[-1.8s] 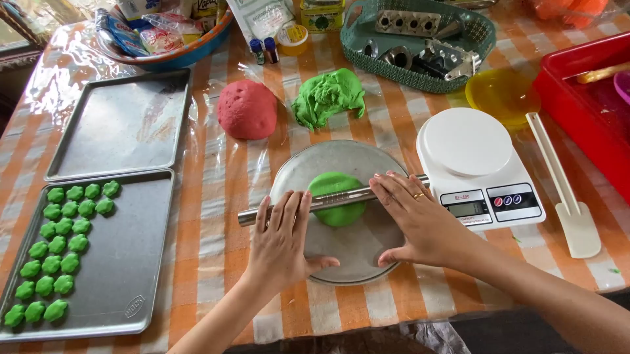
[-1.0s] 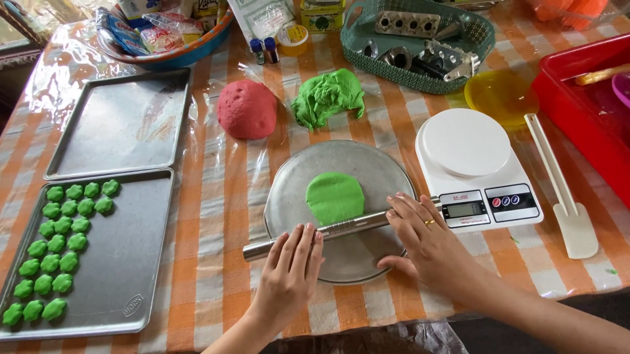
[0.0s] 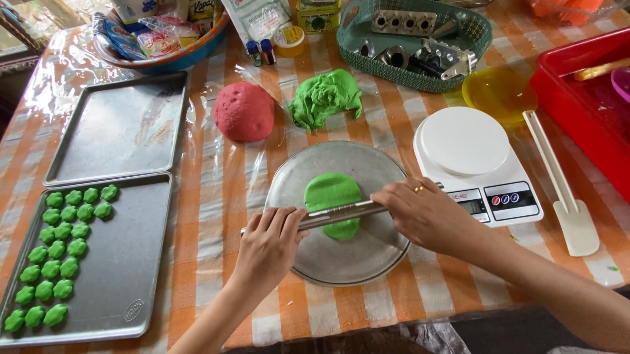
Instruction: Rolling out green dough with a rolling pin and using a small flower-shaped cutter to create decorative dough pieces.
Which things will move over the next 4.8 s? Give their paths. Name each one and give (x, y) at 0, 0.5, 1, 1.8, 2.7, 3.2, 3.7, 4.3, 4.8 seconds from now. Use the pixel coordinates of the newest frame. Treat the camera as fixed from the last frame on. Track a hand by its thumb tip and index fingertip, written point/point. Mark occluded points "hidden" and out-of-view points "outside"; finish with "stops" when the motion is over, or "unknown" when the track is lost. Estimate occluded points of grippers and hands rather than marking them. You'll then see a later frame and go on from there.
steel rolling pin: (341, 211) (336, 191) (331, 169) (342, 215) (331, 164) (340, 193) (344, 213) (334, 176) (338, 191)
left hand: (308, 228)/(304, 213) (318, 192)/(300, 170) (301, 139)/(297, 132) (332, 261)/(310, 219) (313, 147)/(303, 134) (324, 212)/(308, 180) (334, 263)/(317, 222) (321, 169)/(301, 145) (326, 207)/(305, 173)
right hand: (399, 215)/(377, 201) (344, 192)/(346, 144) (329, 144)/(337, 113) (365, 264)/(362, 204) (329, 145)/(339, 110) (349, 217)/(349, 164) (368, 270)/(367, 207) (342, 166)/(352, 127) (351, 207)/(354, 162)

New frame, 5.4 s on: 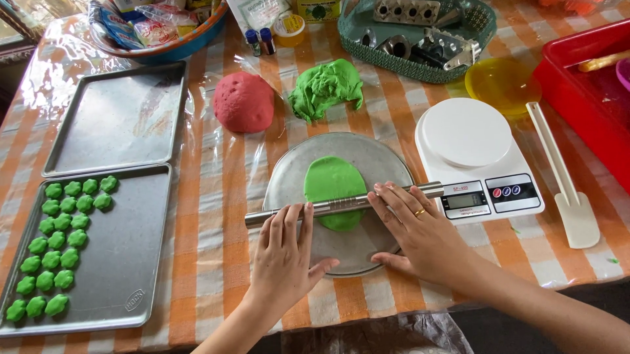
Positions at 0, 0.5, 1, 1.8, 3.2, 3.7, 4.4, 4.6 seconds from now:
steel rolling pin: (344, 205) (344, 212) (346, 215) (343, 200) (330, 160) (336, 186) (341, 200) (342, 204)
left hand: (340, 260)/(307, 205) (339, 262)/(307, 217) (338, 261)/(311, 222) (306, 219)/(302, 200) (303, 149)/(298, 139) (328, 218)/(300, 171) (327, 267)/(305, 202) (326, 269)/(305, 205)
right hand: (370, 260)/(369, 195) (371, 261)/(374, 201) (382, 242)/(377, 202) (386, 202)/(375, 184) (338, 147)/(344, 115) (351, 204)/(350, 151) (381, 247)/(374, 189) (381, 249)/(375, 196)

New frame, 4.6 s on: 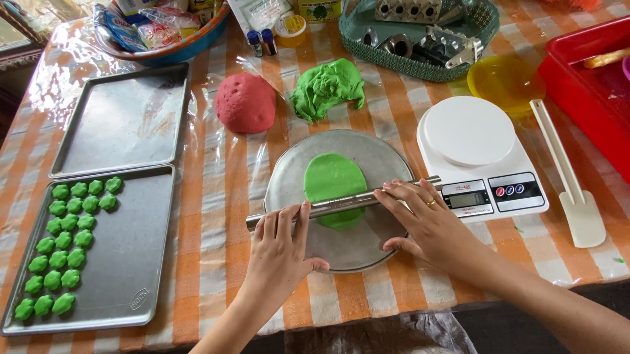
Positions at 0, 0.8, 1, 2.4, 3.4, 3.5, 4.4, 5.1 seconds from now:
steel rolling pin: (344, 204) (346, 216) (348, 218) (329, 154) (339, 196) (339, 198) (343, 213) (340, 194)
left hand: (327, 268)/(305, 204) (326, 255)/(305, 212) (301, 239)/(305, 219) (294, 135)/(290, 125) (330, 263)/(308, 198) (328, 265)/(305, 198) (329, 259)/(312, 222) (302, 214)/(297, 197)
right hand: (383, 248)/(376, 195) (413, 219)/(381, 195) (417, 211)/(385, 201) (335, 135)/(345, 94) (371, 252)/(364, 188) (370, 252)/(364, 191) (381, 237)/(376, 209) (382, 192)/(377, 179)

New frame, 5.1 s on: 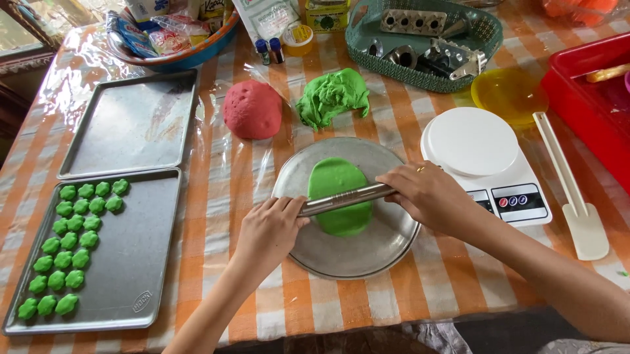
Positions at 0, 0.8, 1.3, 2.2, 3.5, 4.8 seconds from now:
steel rolling pin: (345, 200) (339, 162) (339, 185) (347, 218) (349, 223) (343, 193)
left hand: (306, 219)/(302, 202) (303, 140)/(301, 138) (319, 197)/(308, 166) (336, 278)/(314, 213) (349, 274)/(317, 214) (326, 191)/(311, 162)
right hand: (386, 199)/(382, 186) (350, 131)/(359, 99) (357, 186)/(356, 146) (385, 272)/(378, 207) (381, 259)/(379, 196) (356, 211)/(358, 162)

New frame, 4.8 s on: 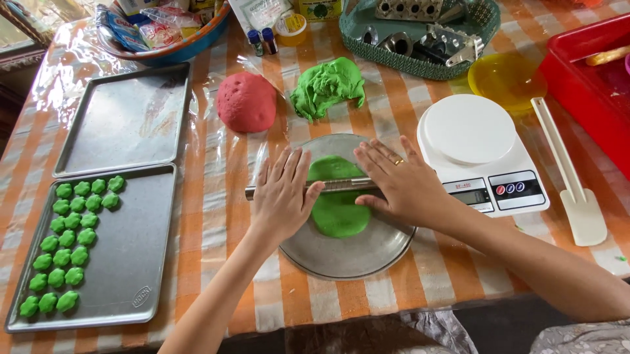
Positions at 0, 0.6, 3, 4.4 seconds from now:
steel rolling pin: (341, 185) (344, 208) (607, 87) hidden
metal dough cutter with black handle: (448, 46) (448, 46) (448, 46) (350, 151)
left hand: (323, 183)/(308, 154) (338, 276)/(310, 209) (324, 249)/(288, 190) (324, 247)/(287, 190)
right hand: (353, 203)/(355, 153) (383, 272)/(369, 205) (612, 75)/(613, 58) (372, 144)/(359, 124)

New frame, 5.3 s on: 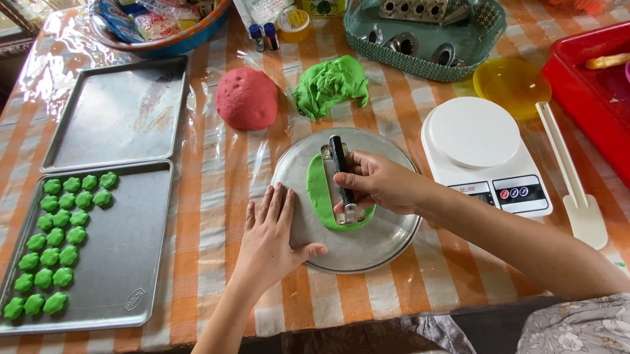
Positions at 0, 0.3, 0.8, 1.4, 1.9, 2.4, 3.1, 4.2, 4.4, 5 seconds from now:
flattened green dough: (337, 194) (337, 194) (337, 194) (337, 194) (337, 194) (337, 194) (359, 201) (370, 225) (371, 235) (331, 151)
metal dough cutter with black handle: (343, 183) (342, 183) (337, 168) (344, 196) (344, 197) (343, 190) stops
left hand: (326, 249)/(290, 191) (329, 252)/(288, 193) (372, 195)/(371, 192) (380, 157)/(401, 144) (400, 174)/(403, 125) (344, 153)/(347, 123) (339, 148)/(344, 139) (340, 151)/(346, 142) (339, 152)/(345, 143) (336, 149)/(336, 143)
right hand: (335, 178)/(332, 174) (338, 177)/(346, 165) (315, 121)/(311, 123) (304, 127)/(308, 138) (318, 102)/(314, 107) (360, 161)/(352, 162) (353, 173)/(353, 165) (377, 241)/(372, 212) (397, 252)/(397, 234) (321, 109)/(324, 129)

